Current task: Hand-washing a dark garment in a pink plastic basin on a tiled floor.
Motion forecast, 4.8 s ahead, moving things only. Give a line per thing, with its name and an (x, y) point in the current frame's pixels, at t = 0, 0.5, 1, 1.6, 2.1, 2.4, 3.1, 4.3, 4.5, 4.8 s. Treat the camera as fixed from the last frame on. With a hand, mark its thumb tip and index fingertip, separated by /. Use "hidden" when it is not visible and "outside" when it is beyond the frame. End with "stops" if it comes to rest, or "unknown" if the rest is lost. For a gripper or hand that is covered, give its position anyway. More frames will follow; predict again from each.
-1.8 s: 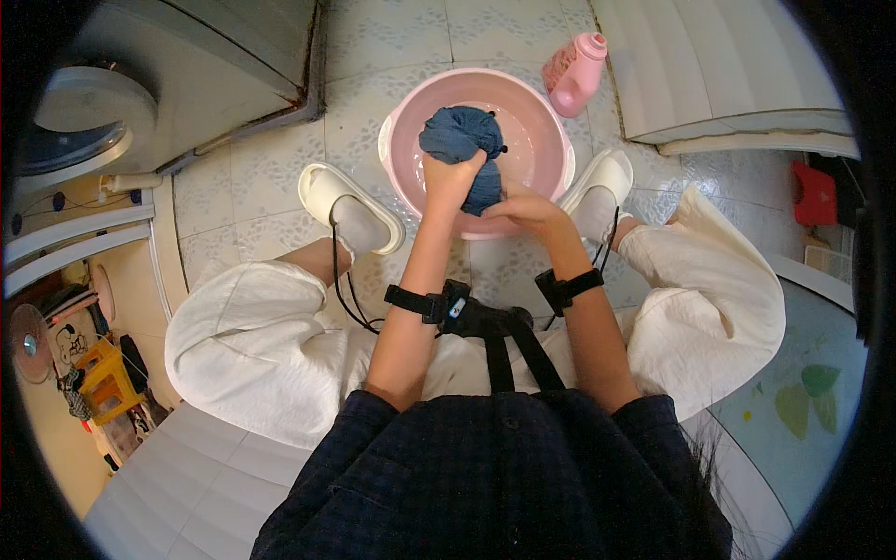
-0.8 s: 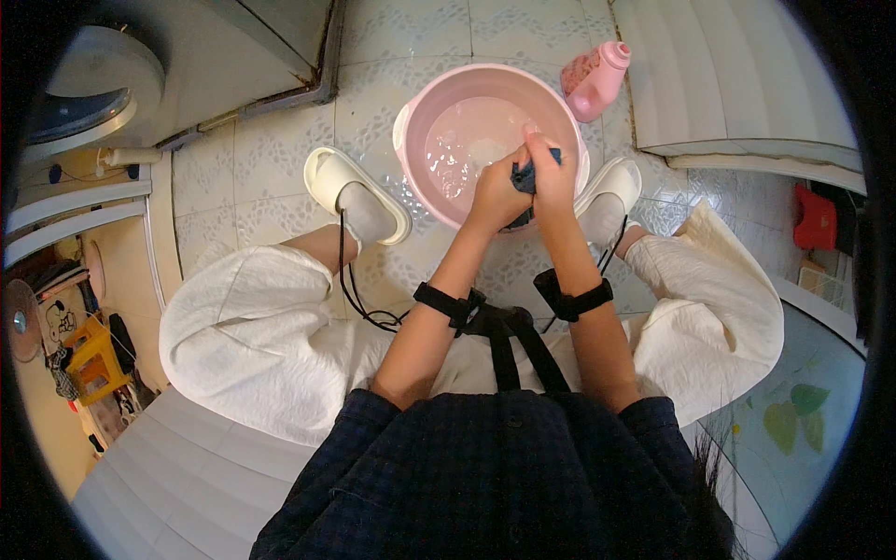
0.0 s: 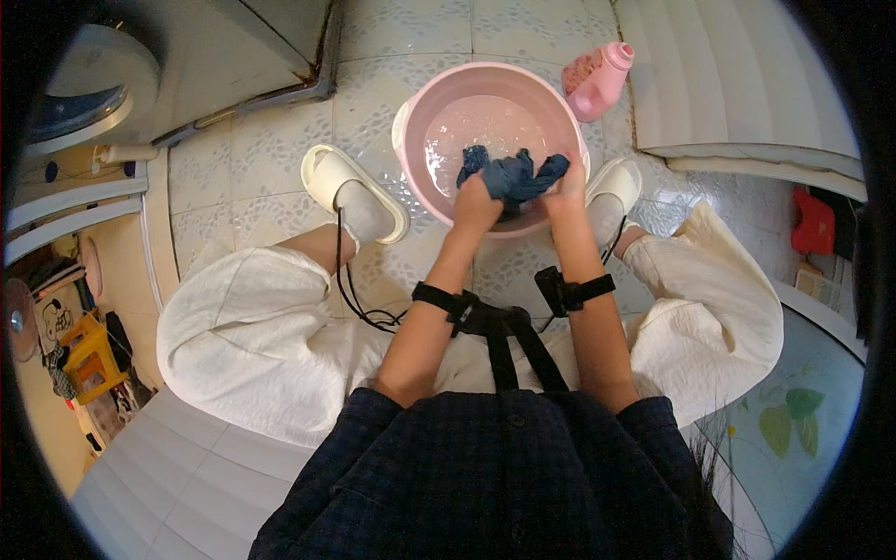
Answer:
dark blue garment: (511, 176) (479, 141) (484, 155) (490, 146) (485, 154) (487, 168) (492, 176) (513, 173) (468, 153) (455, 166)
left hand: (497, 188)/(491, 167) (480, 167)/(486, 117) (421, 139)/(411, 119) (492, 153)/(481, 130) (489, 153)/(477, 137) (484, 175)/(480, 156) (462, 141)/(488, 150) (497, 145)/(503, 166) (482, 149)/(492, 161) (459, 151)/(471, 149)
right hand: (569, 139)/(553, 141) (493, 177)/(497, 142) (547, 143)/(574, 126) (497, 152)/(502, 124) (493, 153)/(495, 127) (497, 159)/(500, 152) (515, 149)/(509, 146) (520, 166)/(529, 155) (475, 188)/(482, 159) (471, 200)/(483, 134)

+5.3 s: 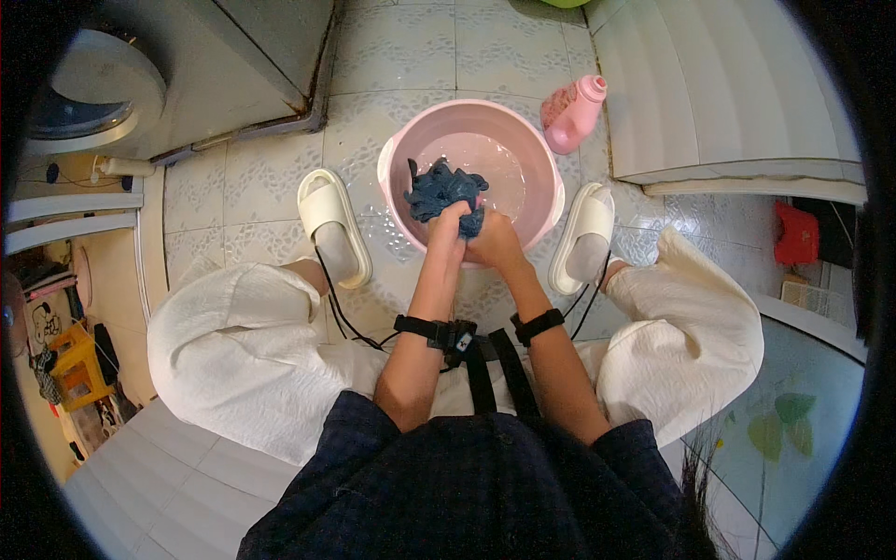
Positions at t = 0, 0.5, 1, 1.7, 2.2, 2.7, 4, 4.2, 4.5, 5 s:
dark blue garment: (447, 193) (453, 189) (495, 195) (495, 217) (480, 205) (492, 209) (491, 198) (495, 199) (474, 185) (494, 207)
left hand: (465, 200)/(470, 190) (469, 206)/(475, 195) (501, 226)/(494, 206) (476, 226)/(481, 170) (473, 220)/(467, 200) (489, 227)/(479, 205) (496, 219)/(490, 213) (496, 219)/(491, 209) (481, 212)/(468, 200) (493, 226)/(483, 209)
right hand: (467, 228)/(475, 208) (465, 248)/(458, 232) (506, 167)/(500, 160) (507, 182)/(501, 188) (465, 190)/(487, 170) (497, 174)/(498, 176) (520, 163)/(501, 163) (519, 163)/(500, 163) (472, 179)/(488, 147) (493, 177)/(498, 171)

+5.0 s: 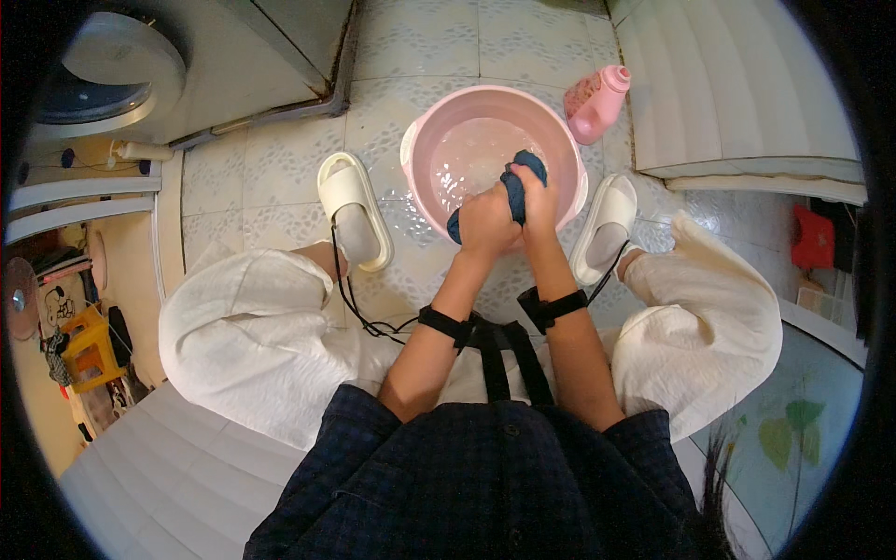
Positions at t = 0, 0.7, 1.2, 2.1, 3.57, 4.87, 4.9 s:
dark blue garment: (514, 193) (515, 180) (475, 169) (493, 171) (479, 179) (481, 181) (494, 184)
left hand: (513, 212)/(503, 194) (501, 212)/(481, 165) (470, 186)/(461, 146) (470, 160)/(465, 124) (488, 177)/(505, 171) (486, 183)/(505, 178) (498, 183)/(516, 178)
right hand: (513, 163)/(518, 158) (551, 158)/(541, 156) (515, 173)/(515, 149) (536, 170)/(538, 155) (479, 197)/(494, 192) (496, 188)/(505, 191) (506, 182)/(512, 184)

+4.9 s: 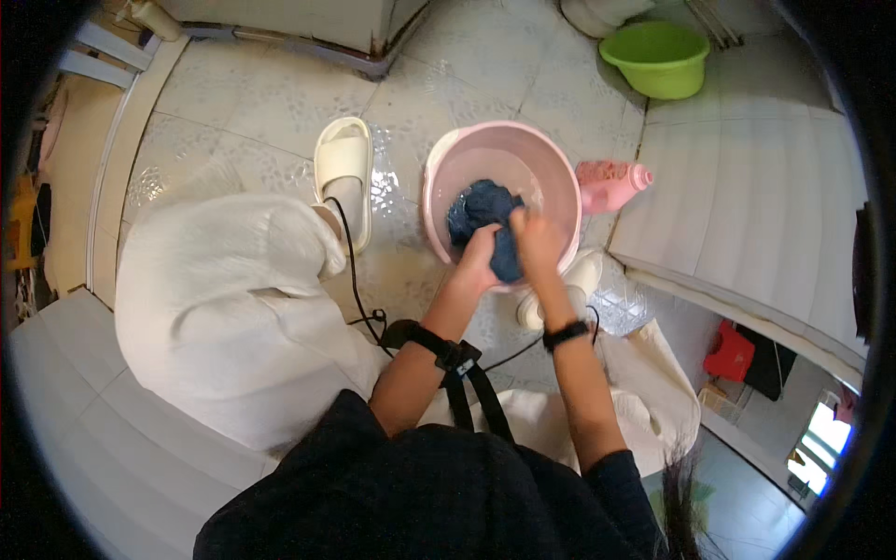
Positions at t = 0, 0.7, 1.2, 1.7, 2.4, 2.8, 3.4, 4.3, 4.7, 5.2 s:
dark blue garment: (489, 218) (511, 206) (543, 235) (513, 211) (489, 202) (491, 208) (479, 201) stops
pink detergent bottle: (610, 185) (610, 185) (610, 185) (610, 185) (610, 185) (610, 185) (598, 174) (578, 225) stops
left hand: (492, 219)/(508, 220) (567, 237)/(571, 233) (537, 203)/(540, 204) (477, 166)/(474, 168) (459, 184)/(487, 189) (481, 199)/(493, 188) (451, 197)/(473, 196) (459, 193)/(484, 187) stops
right hand: (503, 222)/(507, 226) (572, 220)/(547, 209) (570, 215)/(556, 216) (594, 214)/(594, 222) (503, 195)/(495, 204) (602, 198)/(612, 200) (610, 169)/(607, 181) (561, 241)/(588, 219) stops

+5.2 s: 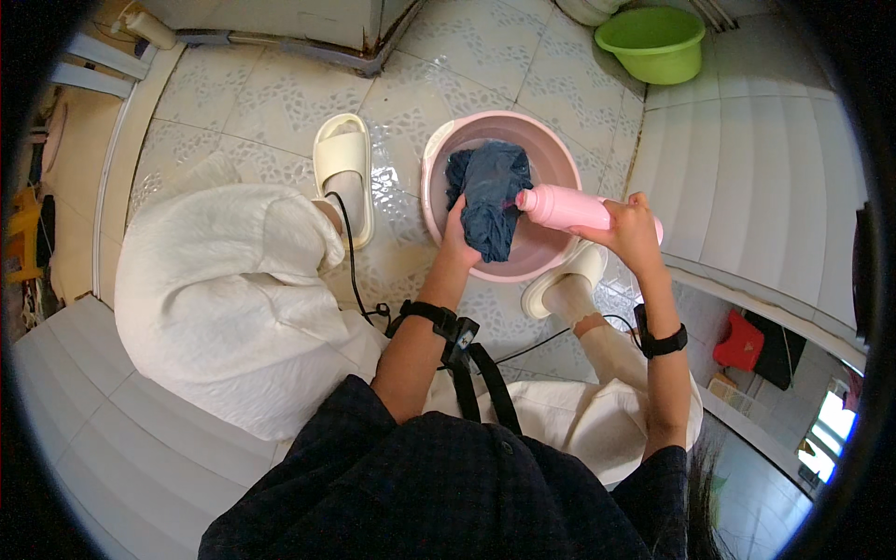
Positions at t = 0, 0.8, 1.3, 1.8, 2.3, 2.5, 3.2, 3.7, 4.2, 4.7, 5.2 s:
pink detergent bottle: (584, 213) (628, 179) (615, 198) stops
left hand: (467, 185)/(493, 180) (454, 193)/(477, 189) (455, 189)/(485, 177) (451, 191)/(473, 176) (457, 192)/(480, 177) (467, 186)/(491, 170) (474, 191)/(505, 178) (464, 182)/(494, 167) (445, 183)/(479, 178) (478, 199)/(501, 199) (446, 200)/(467, 201)
right hand: (576, 231)/(604, 212) (656, 187)/(644, 176) (622, 225)/(628, 222) (438, 227)/(461, 187) (451, 222)/(469, 186) (473, 188)/(492, 164) (475, 209)/(477, 183) (471, 174)/(477, 159) (462, 226)/(467, 210) (487, 191)/(493, 198) (453, 206)/(463, 221)

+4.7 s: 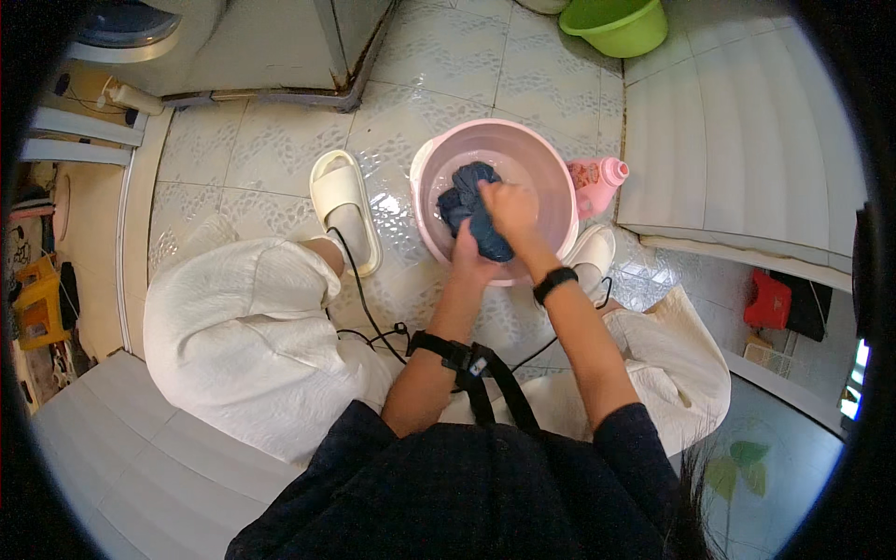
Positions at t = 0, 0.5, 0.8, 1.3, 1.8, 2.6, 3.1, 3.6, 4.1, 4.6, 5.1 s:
dark blue garment: (473, 209) (453, 205) (464, 201) (463, 216) (492, 198) (473, 208) (480, 207) (486, 212) (492, 198) (464, 202) (478, 217)
left hand: (457, 210)/(480, 205) (425, 219)/(444, 215) (450, 211)/(469, 208) (457, 215)/(475, 209) (463, 198)/(472, 206) (451, 193)/(477, 185) (423, 208)/(435, 203) (413, 177)/(428, 170) (440, 203)/(449, 212) (460, 210)/(477, 213) (475, 203)/(495, 202)
right hand: (462, 201)/(469, 206) (432, 223)/(446, 235) (450, 212)/(466, 229) (468, 207)/(480, 223) (539, 157)/(526, 157) (503, 181)/(502, 182) (532, 166)/(535, 171) (545, 204)/(552, 213) (561, 153)/(546, 157) (444, 221)/(461, 223) (485, 190)/(492, 199)

